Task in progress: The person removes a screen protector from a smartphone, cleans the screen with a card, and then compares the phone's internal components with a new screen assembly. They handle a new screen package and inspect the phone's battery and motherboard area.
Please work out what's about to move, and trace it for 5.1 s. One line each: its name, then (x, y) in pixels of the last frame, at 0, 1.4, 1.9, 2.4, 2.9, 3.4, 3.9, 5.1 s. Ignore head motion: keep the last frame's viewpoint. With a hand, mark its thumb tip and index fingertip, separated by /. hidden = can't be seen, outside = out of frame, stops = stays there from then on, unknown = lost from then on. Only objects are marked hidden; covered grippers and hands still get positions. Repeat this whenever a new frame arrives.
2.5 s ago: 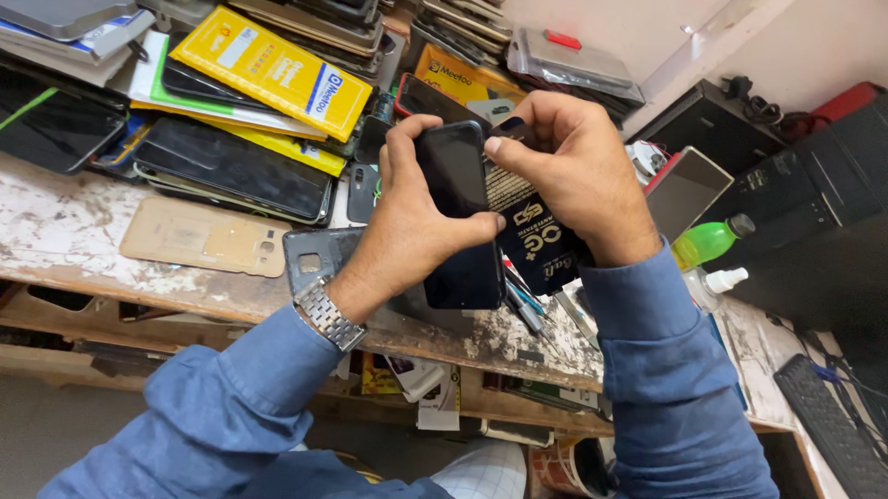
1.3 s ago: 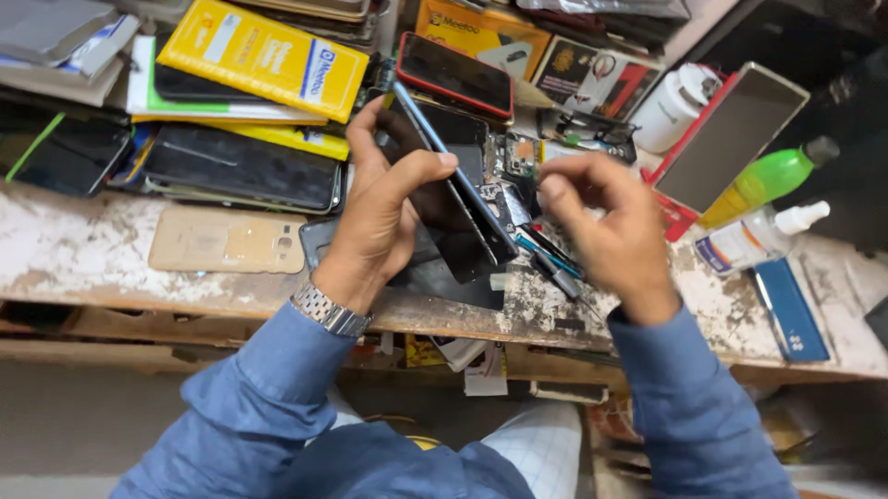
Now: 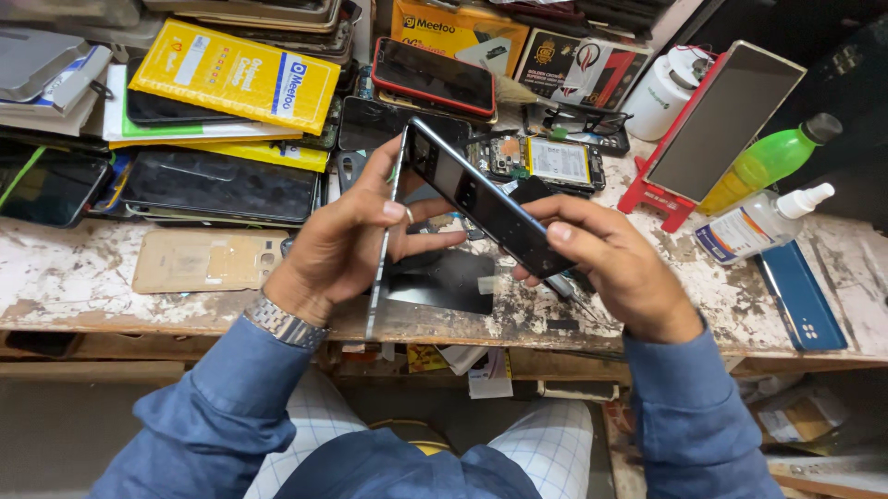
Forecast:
opened smartphone body: (486, 201) hidden hidden (600, 73) (488, 164) (415, 245) (415, 211) (455, 199)
old silver-backed screen assembly: (384, 236) hidden hidden hidden (443, 212) (366, 280) (366, 246) (405, 262)
right hand: (553, 231)/(517, 220) outside outside outside (417, 424)/(428, 429) (420, 413)/(422, 424) (547, 364)/(533, 368) (498, 255)/(480, 204)

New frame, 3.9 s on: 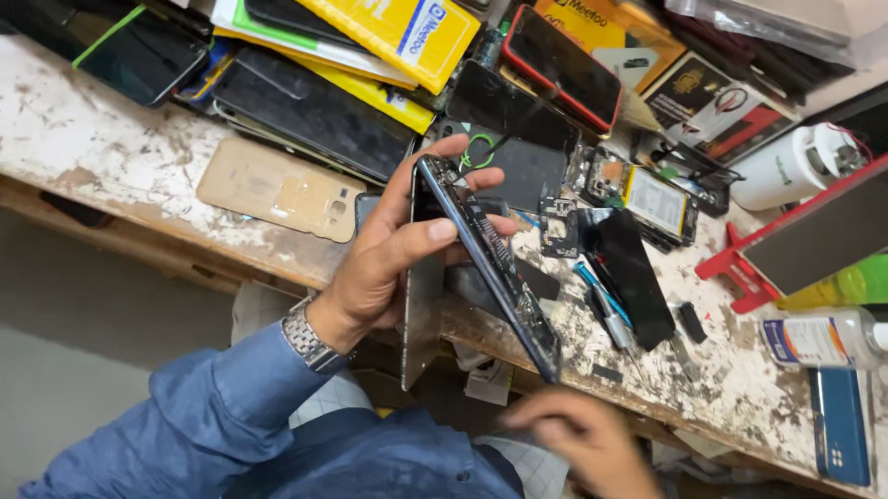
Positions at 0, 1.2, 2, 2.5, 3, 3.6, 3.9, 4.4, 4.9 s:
opened smartphone body: (488, 266) (532, 265) (659, 300) (639, 286) (653, 286) (647, 289) (651, 290) (636, 296) (678, 324)
old silver-backed screen assembly: (422, 284) (456, 316) (415, 305) (421, 289) (431, 268) (449, 253) (438, 281) (455, 305) (515, 222)
left hand: (444, 227)/(460, 139) (501, 268)/(499, 170) (415, 280)/(466, 148) (383, 226)/(447, 157) (334, 190)/(423, 149) (369, 171)/(430, 172) (397, 178)/(419, 177) (451, 211)/(471, 185) (459, 200)/(451, 151)
right hand: (541, 430)/(522, 421) (558, 346)/(555, 275) (646, 399)/(659, 304) (701, 339)/(604, 285) (713, 347)/(618, 282) (709, 346)/(613, 285) (716, 349)/(617, 280) (700, 350)/(606, 284) (729, 391)/(638, 320)

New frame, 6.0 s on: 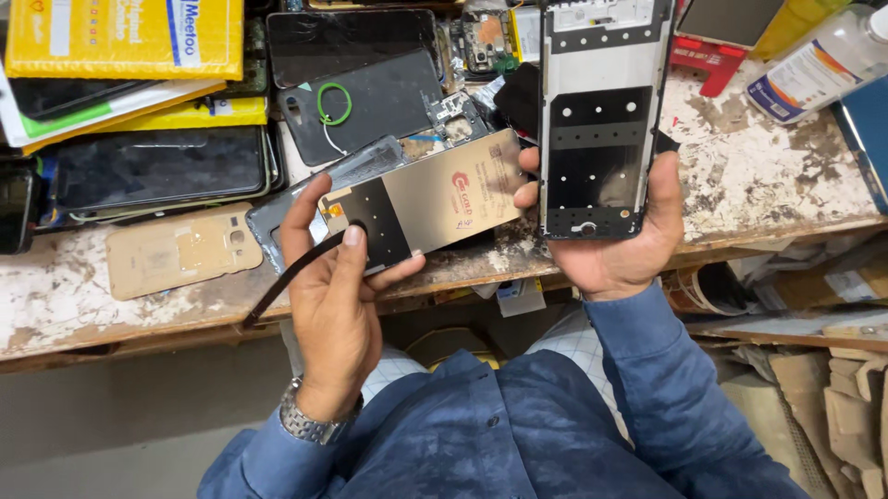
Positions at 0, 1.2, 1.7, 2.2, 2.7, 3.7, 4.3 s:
opened smartphone body: (599, 114) (604, 138) (603, 145) stops
old silver-backed screen assembly: (427, 202) (346, 160) (351, 160) (353, 163) (354, 163) (346, 164) (359, 167)
left hand: (354, 230)/(319, 177) (306, 242)/(258, 212) (309, 241)/(258, 211) (310, 242)/(261, 214) (315, 241)/(263, 211) (315, 242)/(260, 212) (311, 255)/(262, 209)
right hand: (685, 158)/(581, 127) (683, 171)/(578, 145) (680, 179)/(573, 152) (679, 176)/(571, 151) (675, 176)/(566, 144) (672, 181)/(569, 142) (679, 179)/(573, 142)

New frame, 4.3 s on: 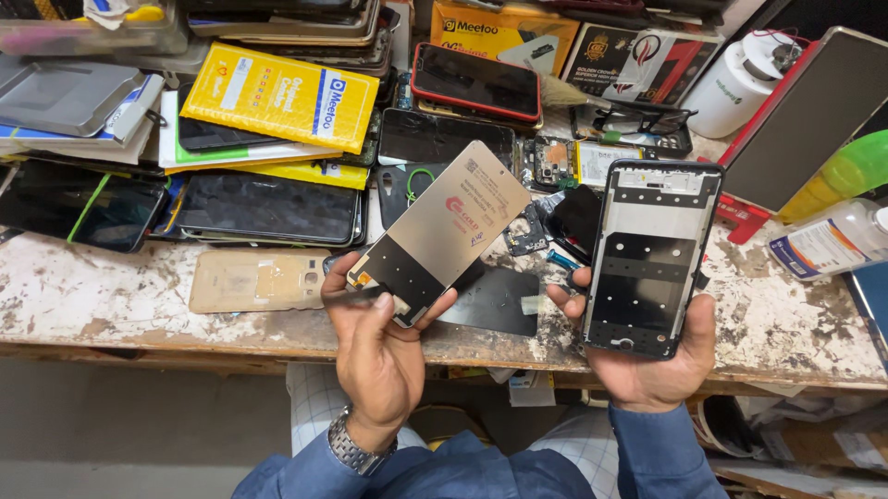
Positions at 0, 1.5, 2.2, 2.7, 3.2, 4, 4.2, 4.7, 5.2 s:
opened smartphone body: (651, 258) (662, 264) (655, 251) (650, 255) (654, 253) (591, 284) (537, 300) (522, 270) (506, 268)
old silver-backed screen assembly: (440, 233) (492, 62) (479, 81) stops
yellow Meetoo screen package: (280, 97) (280, 97) (280, 97) (281, 99) (286, 91) (252, 235) (323, 309) (399, 369) (427, 377)
left hand: (385, 299)/(352, 251) (467, 39)/(426, 5) (286, 131)/(269, 72) (273, 137)/(277, 64) (266, 110)/(262, 93) (172, 245)/(263, 183) (210, 295)/(351, 235) (376, 443)/(409, 310) (414, 463)/(432, 322)
right hand: (720, 299)/(625, 249) (734, 315)/(638, 252) (724, 299)/(633, 246) (722, 302)/(627, 243) (723, 304)/(628, 239) (654, 291)/(580, 253) (569, 289)/(547, 266) (548, 264)/(538, 238) (535, 290)/(545, 270)

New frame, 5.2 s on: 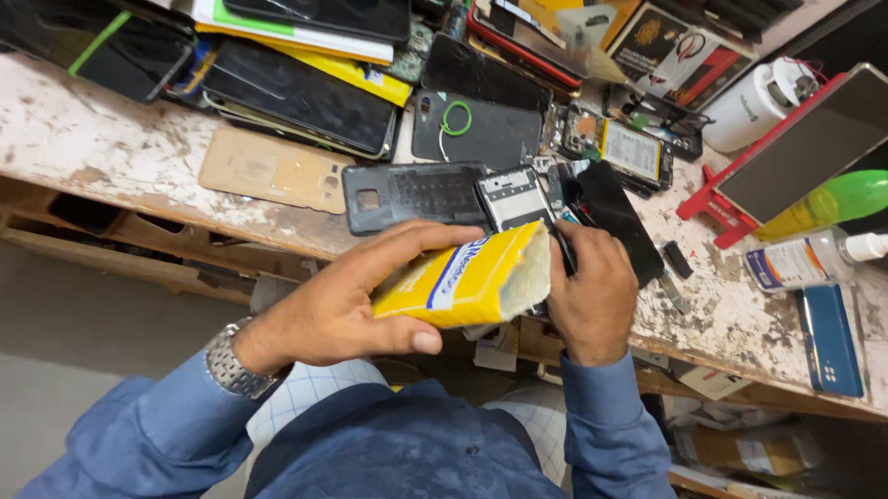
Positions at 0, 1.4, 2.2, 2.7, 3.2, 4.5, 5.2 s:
opened smartphone body: (524, 215) (542, 262) (542, 262) (542, 262) (542, 262) (556, 259) (545, 253)
yellow Meetoo screen package: (465, 277) (393, 115) hidden hidden hidden hidden hidden
new green-backed screen assembly: hidden (798, 222) (680, 224) (633, 238) (639, 256) (742, 293) (766, 289)
left hand: (438, 353)/(469, 233) (350, 165)/(403, 97) unknown
right hand: (549, 240)/(563, 224) outside (797, 257)/(780, 247) (743, 254)/(729, 243) (644, 324)/(668, 247) (753, 374)/(683, 281) (769, 367)/(689, 286)

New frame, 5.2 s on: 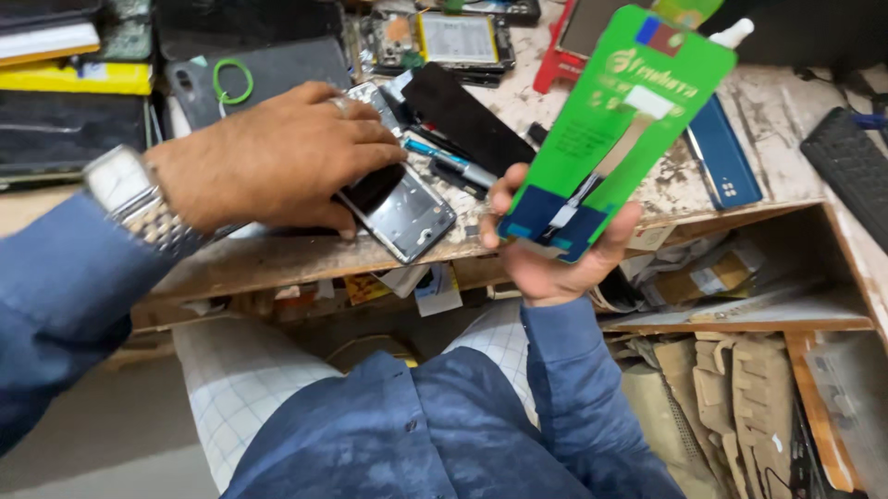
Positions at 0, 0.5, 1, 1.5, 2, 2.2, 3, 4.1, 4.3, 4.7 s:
opened smartphone body: (391, 201) (388, 204) (394, 201) (387, 204) (393, 207) (388, 208) (299, 59) (305, 160) (315, 159) (308, 105)
new green-backed screen assembly: (617, 136) (613, 136) (606, 139) (514, 159) (496, 148) (495, 147) (533, 156) (549, 142) (553, 140) (566, 144)
left hand: (342, 230)/(403, 154) (335, 219)/(416, 160) (343, 213)/(405, 158) (356, 199)/(419, 161) (362, 224)/(407, 161) (350, 251)/(414, 163) (284, 37)/(350, 33) (236, 142)/(304, 121) (239, 127)/(319, 117) (270, 95)/(309, 80)
right hand: (648, 214)/(548, 167) (647, 218)/(546, 171) (644, 215)/(552, 158) (560, 214)/(497, 156) (529, 182)/(485, 155) (530, 180)/(479, 155) (568, 201)/(509, 154) (534, 224)/(539, 140) (547, 215)/(545, 138) (558, 207)/(556, 142)

